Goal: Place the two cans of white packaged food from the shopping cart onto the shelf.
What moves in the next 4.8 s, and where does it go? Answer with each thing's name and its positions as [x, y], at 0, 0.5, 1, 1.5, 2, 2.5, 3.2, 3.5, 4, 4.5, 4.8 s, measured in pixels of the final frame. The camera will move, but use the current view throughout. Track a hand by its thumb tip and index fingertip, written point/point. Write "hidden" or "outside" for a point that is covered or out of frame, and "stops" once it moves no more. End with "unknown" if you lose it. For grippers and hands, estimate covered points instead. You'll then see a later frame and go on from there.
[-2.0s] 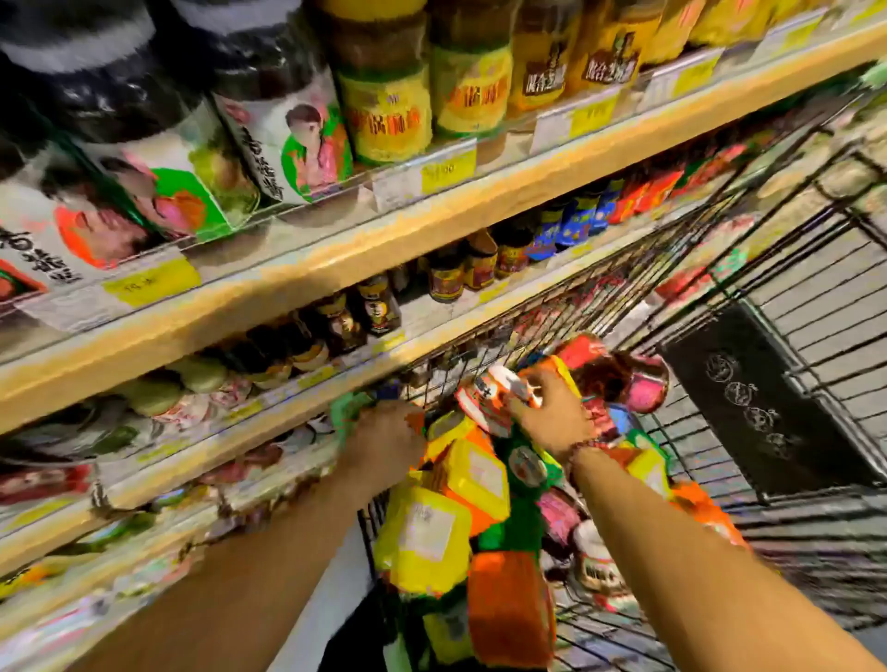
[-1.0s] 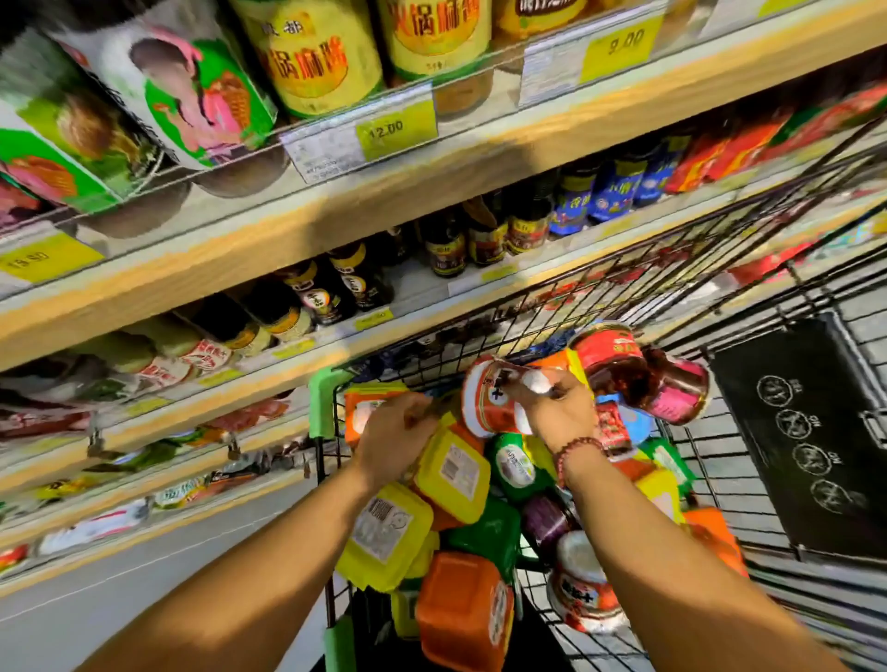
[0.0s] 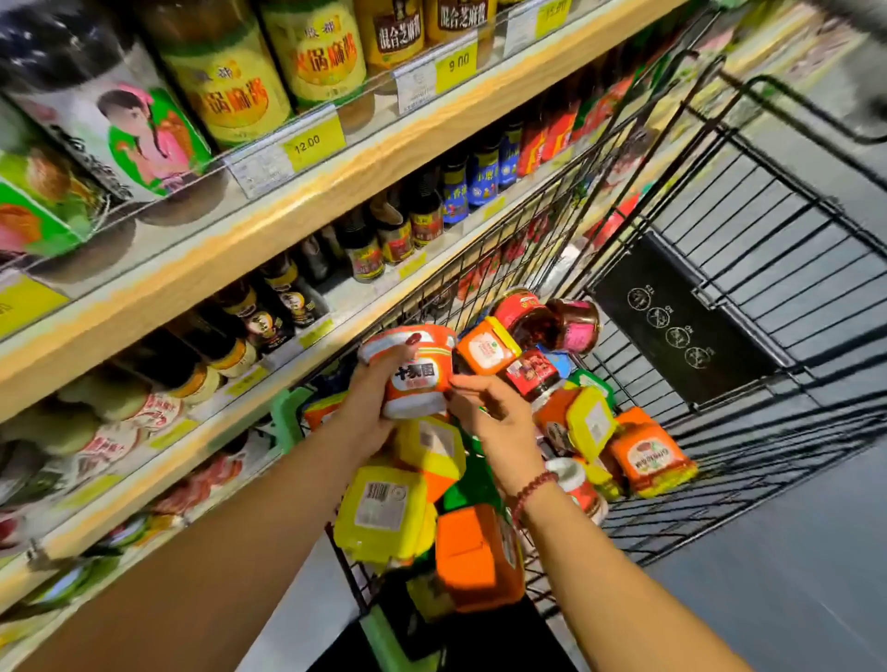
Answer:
white and orange round sauce tub: [412, 371] [418, 399] [455, 393] [433, 409] [323, 462] [149, 556] hidden hidden hidden hidden hidden
white and orange round sauce tub: [574, 492] [562, 498] [559, 499] [552, 482] [475, 416] [295, 498] outside hidden hidden hidden hidden
left hand: [419, 345]/[409, 344] [418, 378]/[423, 370] [461, 369]/[456, 367] [432, 387]/[437, 381] [320, 454]/[346, 417] [78, 560]/[167, 473] unknown
right hand: [452, 400]/[451, 385] [557, 452]/[565, 454] [540, 480]/[573, 462] [530, 458]/[551, 457] [480, 417]/[465, 410] outside/[270, 501] unknown

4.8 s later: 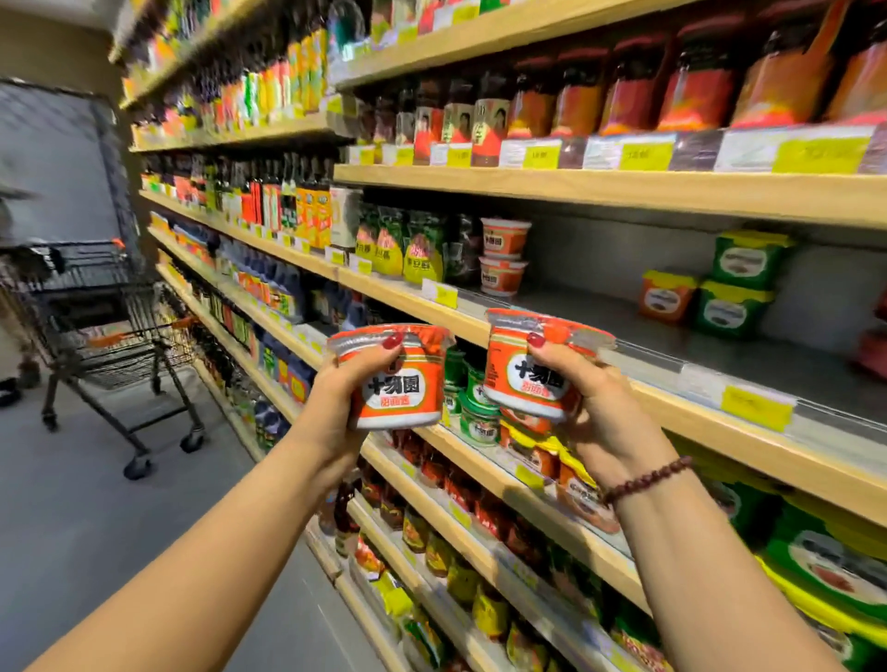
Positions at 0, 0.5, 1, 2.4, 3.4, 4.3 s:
white and orange round sauce tub: [392, 377] [354, 276] [390, 243] [385, 243] [437, 223] [458, 238]
white and orange round sauce tub: [538, 364] [439, 266] [458, 237] [433, 260] stops
left hand: [408, 359]/[412, 347] [357, 261]/[370, 258] [391, 232]/[403, 230] [364, 222]/[410, 235] [432, 211]/[448, 206] [440, 255]/[442, 237]
right hand: [528, 348]/[525, 341] [430, 258]/[442, 265] [444, 229]/[464, 233] [433, 277]/[450, 271] [430, 229]/[448, 222] [452, 250]/[464, 246]

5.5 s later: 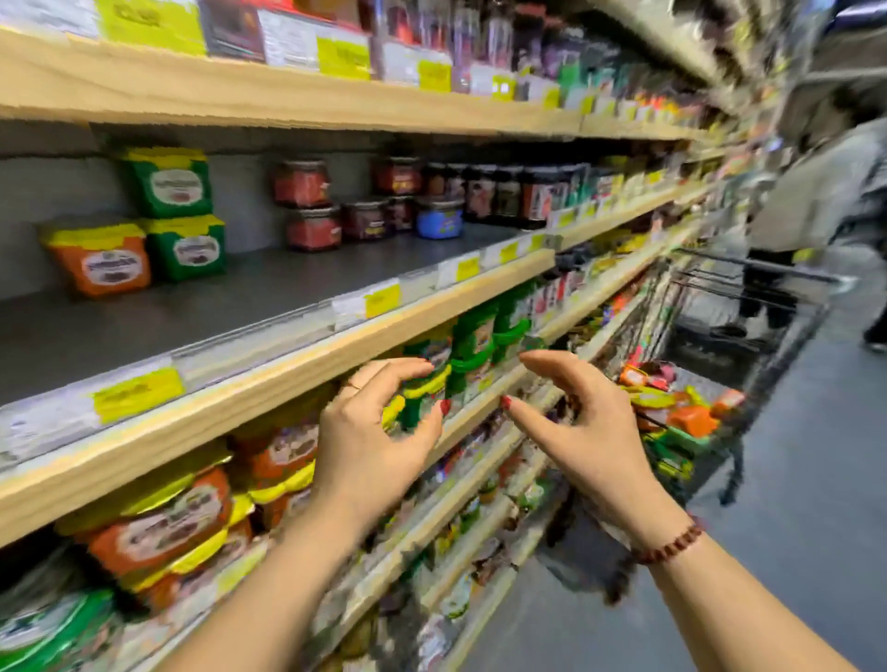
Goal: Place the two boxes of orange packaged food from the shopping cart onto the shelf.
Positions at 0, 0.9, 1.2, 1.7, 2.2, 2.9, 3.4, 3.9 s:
orange box with yellow lid: hidden [647, 410] [647, 410] [647, 410] [647, 410] [650, 408] [660, 359] [616, 364]
left hand: [436, 402]/[433, 372] [665, 396]/[656, 383] [659, 374]/[653, 363] [647, 375]/[638, 364] [627, 376]/[617, 369] [618, 376]/[617, 373] [646, 335]/[650, 362] [611, 346]/[611, 357]
right hand: [501, 398]/[512, 360] [730, 421]/[738, 410] [716, 399]/[722, 392] [684, 388]/[685, 387] [644, 396]/[655, 396] [641, 395]/[657, 400] [678, 334]/[651, 338] [651, 366]/[646, 359]

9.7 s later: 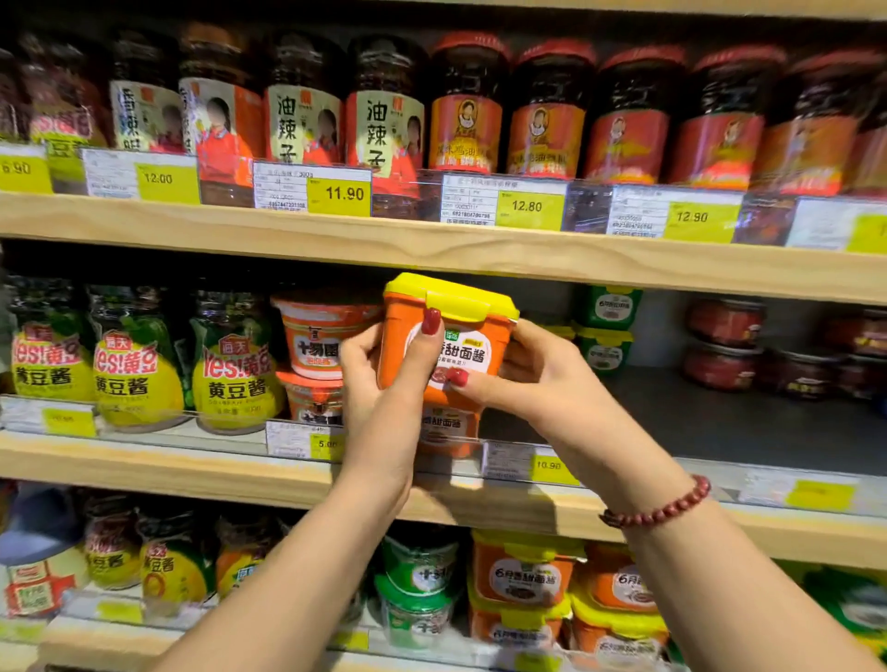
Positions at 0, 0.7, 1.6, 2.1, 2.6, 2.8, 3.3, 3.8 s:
orange box with yellow lid: [446, 342] [442, 328] [454, 321] [454, 321] [454, 321] [454, 321] hidden hidden
orange box with yellow lid: [446, 427] [446, 427] [446, 412] [450, 403] [440, 398] [440, 398] hidden hidden
left hand: [437, 323]/[407, 322] [420, 324]/[422, 351] [413, 367]/[411, 347] [420, 371]/[412, 341] [635, 470]/[634, 439] [849, 576]/[842, 542] outside outside
right hand: [452, 383]/[459, 331] [441, 348]/[462, 313] [458, 372]/[473, 357] [466, 369]/[475, 364] [652, 467]/[661, 435] outside outside outside

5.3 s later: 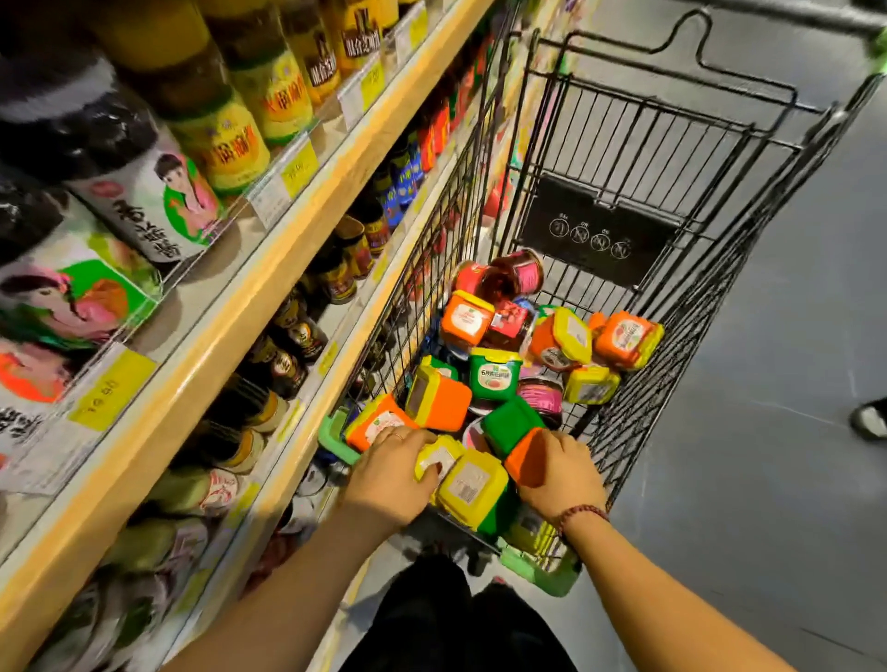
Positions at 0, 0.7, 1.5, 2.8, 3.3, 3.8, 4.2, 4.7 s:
orange box with yellow lid: [532, 459] [527, 435] [542, 375] [479, 360] [480, 351] [456, 358] [408, 386] [369, 469]
orange box with yellow lid: [628, 339] [628, 339] [628, 339] hidden hidden [553, 309] [503, 352] [475, 388]
left hand: [436, 459]/[435, 429] [443, 426]/[447, 409] [504, 385]/[509, 385] [472, 344]/[469, 345] [472, 340]/[472, 337] [461, 332]/[432, 359] [396, 376]/[405, 373] [361, 483]/[347, 453]
right hand: [514, 481]/[541, 430] [517, 426]/[551, 390] [556, 361]/[564, 364] unknown

